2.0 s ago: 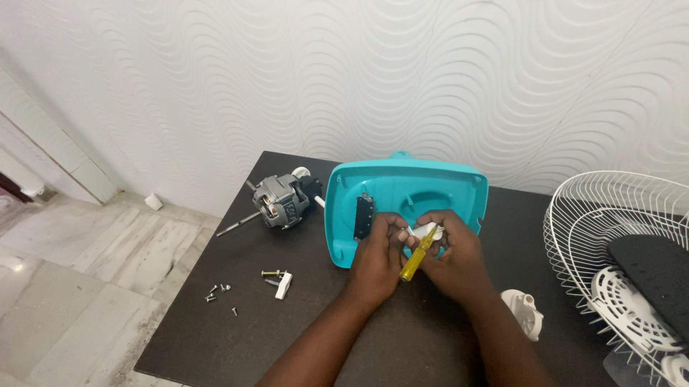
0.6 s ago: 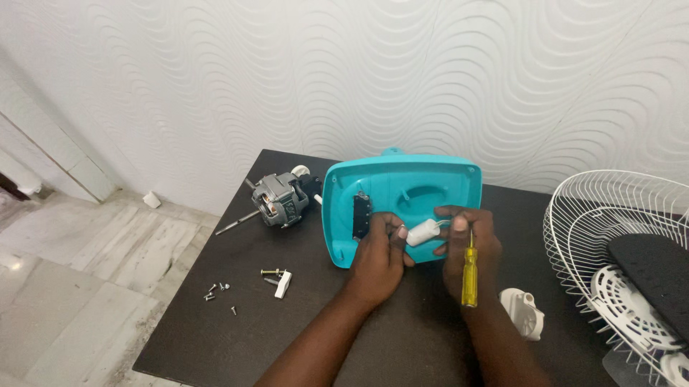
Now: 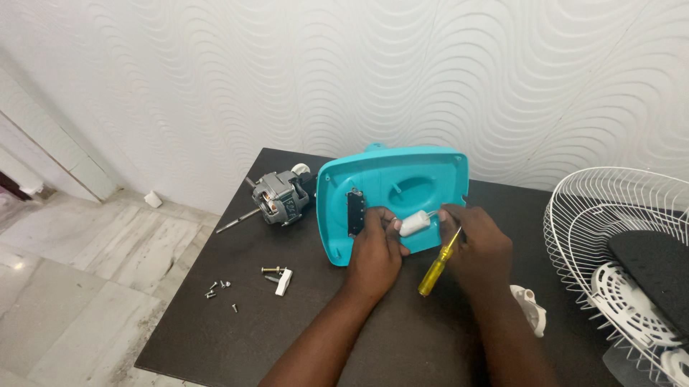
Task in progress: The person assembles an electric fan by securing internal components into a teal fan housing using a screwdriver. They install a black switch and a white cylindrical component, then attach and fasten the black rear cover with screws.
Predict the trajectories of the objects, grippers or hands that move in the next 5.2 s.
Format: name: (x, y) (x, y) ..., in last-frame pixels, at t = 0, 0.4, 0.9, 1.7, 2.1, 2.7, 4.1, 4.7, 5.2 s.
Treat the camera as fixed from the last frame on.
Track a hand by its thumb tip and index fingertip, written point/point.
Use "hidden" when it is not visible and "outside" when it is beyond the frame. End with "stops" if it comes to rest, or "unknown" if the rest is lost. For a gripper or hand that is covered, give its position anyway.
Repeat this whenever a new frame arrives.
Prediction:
white cylindrical capacitor with wires: (415, 223) (411, 220) (415, 222) (416, 210) (415, 212) (421, 215) (414, 208) stops
yellow-handled screwdriver: (441, 260) (432, 271) (407, 259) (411, 278) stops
right hand: (440, 213)/(446, 207) (426, 235)/(439, 236) (418, 261)/(425, 252) (416, 231)/(427, 203) (420, 232)/(422, 204) (420, 230)/(428, 206) (416, 224)/(426, 201) stops

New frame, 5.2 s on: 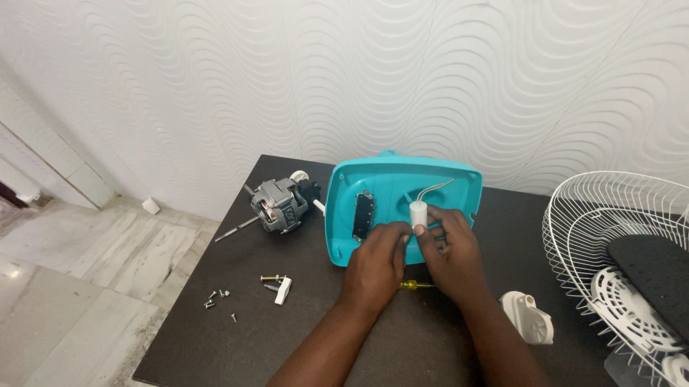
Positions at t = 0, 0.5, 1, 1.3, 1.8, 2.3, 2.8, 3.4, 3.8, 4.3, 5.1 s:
teal fan housing: (403, 207) (404, 208) (404, 208) (405, 208) (405, 206) (401, 205) (398, 201) (397, 201) (393, 195) stops
yellow-handled screwdriver: (412, 285) (412, 285) (412, 285) (412, 285) (412, 285) (412, 285) (412, 285) (410, 276) (426, 238) (434, 244) (416, 247)
left hand: (404, 239)/(407, 229) (408, 236)/(400, 231) (408, 238)/(401, 233) (409, 237)/(398, 233) (407, 237)/(401, 228) (406, 234)/(401, 220) (412, 246)/(398, 212) (406, 234)/(399, 211) (395, 227)/(397, 203) (403, 232)/(392, 203) (399, 235)/(395, 203)
right hand: (419, 231)/(424, 208) (419, 232)/(429, 212) (419, 231)/(429, 211) (420, 231)/(430, 212) (420, 231)/(430, 211) (418, 229)/(434, 214) (416, 253)/(416, 249) (405, 286)/(411, 273) (419, 245)/(430, 228) (419, 239)/(436, 236) (399, 244)/(420, 247)

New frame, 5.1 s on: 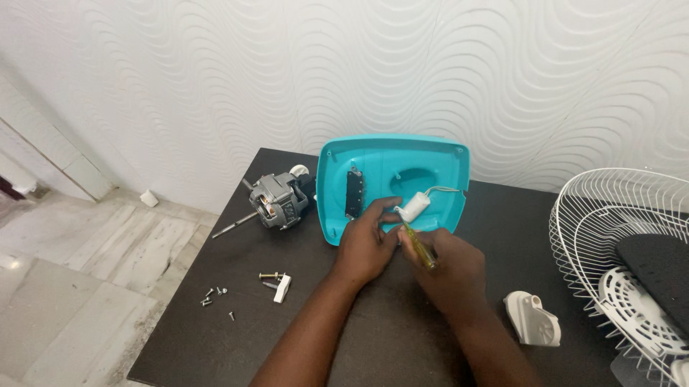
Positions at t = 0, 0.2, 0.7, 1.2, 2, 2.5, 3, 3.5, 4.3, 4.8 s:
right hand: (399, 240)/(421, 244) (393, 244)/(405, 241) (403, 236)/(408, 226) (404, 239)/(414, 223) (401, 236)/(423, 242) (403, 239)/(414, 222) (397, 240)/(407, 229) (397, 237)/(410, 226) (397, 242)/(405, 225) (405, 230)/(423, 236)

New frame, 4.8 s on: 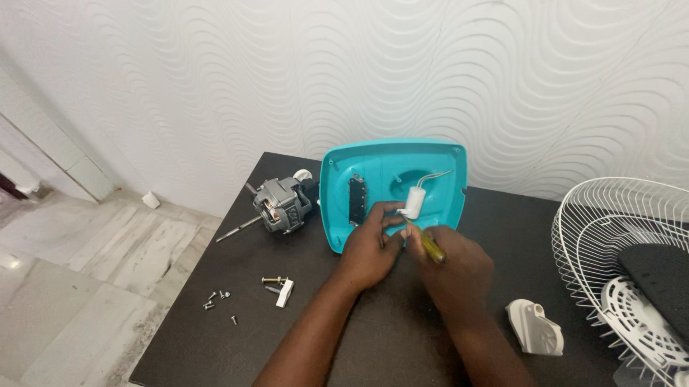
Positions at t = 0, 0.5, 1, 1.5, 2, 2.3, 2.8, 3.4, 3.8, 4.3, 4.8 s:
right hand: (410, 234)/(427, 240) (405, 237)/(421, 231) (405, 234)/(417, 224) (408, 237)/(414, 221) (399, 237)/(414, 235) (407, 230)/(426, 241) (416, 226)/(425, 225) (406, 236)/(417, 230) (404, 239)/(420, 231) (398, 235)/(415, 229) (397, 228)/(424, 242)

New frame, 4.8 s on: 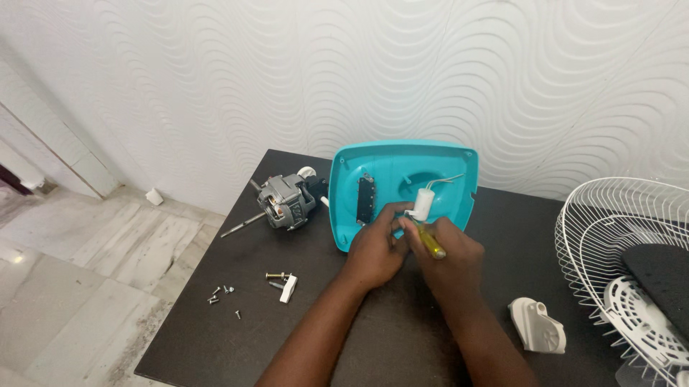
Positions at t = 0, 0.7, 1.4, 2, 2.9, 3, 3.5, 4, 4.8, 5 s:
white cylindrical capacitor with wires: (423, 203) (422, 204) (416, 213) (420, 216) (422, 216) stops
yellow-handled screwdriver: (426, 238) (442, 245) (457, 247) (436, 236) (432, 235) (436, 233) (436, 233) (435, 233) (434, 236) (441, 238)
left hand: (412, 234)/(407, 205) (410, 236)/(408, 204) (410, 231)/(397, 219) (413, 237)/(402, 222) (417, 235)/(406, 221) (418, 237)/(407, 220) (419, 239)/(410, 222) (417, 240)/(407, 223) (419, 242)/(410, 222) (417, 247)/(408, 215)
right hand: (402, 227)/(429, 241) (419, 223)/(435, 232) (430, 220)/(436, 222) (418, 223)/(429, 197) (415, 222)/(433, 195) (420, 220)/(435, 195) (420, 219)/(433, 197) (420, 219)/(435, 196) (416, 219)/(437, 193) (425, 217)/(445, 192)

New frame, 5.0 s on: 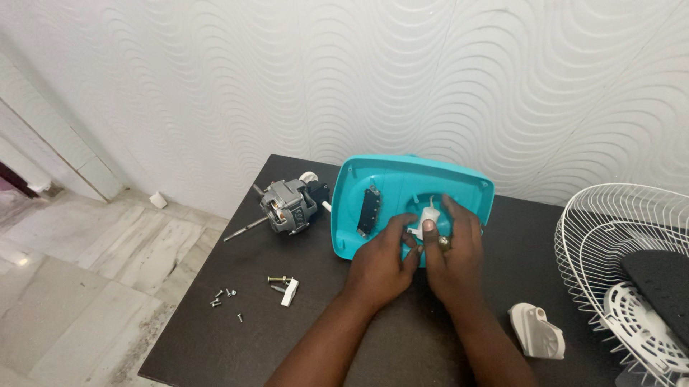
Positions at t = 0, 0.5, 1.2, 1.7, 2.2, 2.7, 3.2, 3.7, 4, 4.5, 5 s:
teal fan housing: (411, 209) (410, 212) (408, 215) (414, 217) (413, 229) (415, 233) stops
white cylindrical capacitor with wires: (428, 220) (427, 223) (426, 226) (433, 227) (444, 237) stops
yellow-handled screwdriver: (444, 242) (434, 250) (453, 257) (459, 255) (468, 252) (476, 285) (484, 319) (493, 353) (510, 355) stops
left hand: (419, 251)/(411, 219) (401, 283)/(391, 236) (392, 290)/(391, 262) (431, 268)/(417, 264) (438, 288)/(428, 279) (442, 282)/(429, 280) (450, 287)/(438, 285) (469, 290)/(456, 287) (478, 299)/(476, 288) (510, 313)/(506, 297) (523, 320)/(517, 306)
right hand: (427, 221)/(447, 196) (419, 230)/(434, 204) (437, 230)/(446, 214) (440, 229)/(450, 216) (453, 224)/(464, 213) (456, 246)/(454, 263) (456, 309)/(463, 301) (479, 288)/(485, 284) (508, 302)/(518, 298) (656, 313)/(677, 310) (633, 309)/(651, 308)

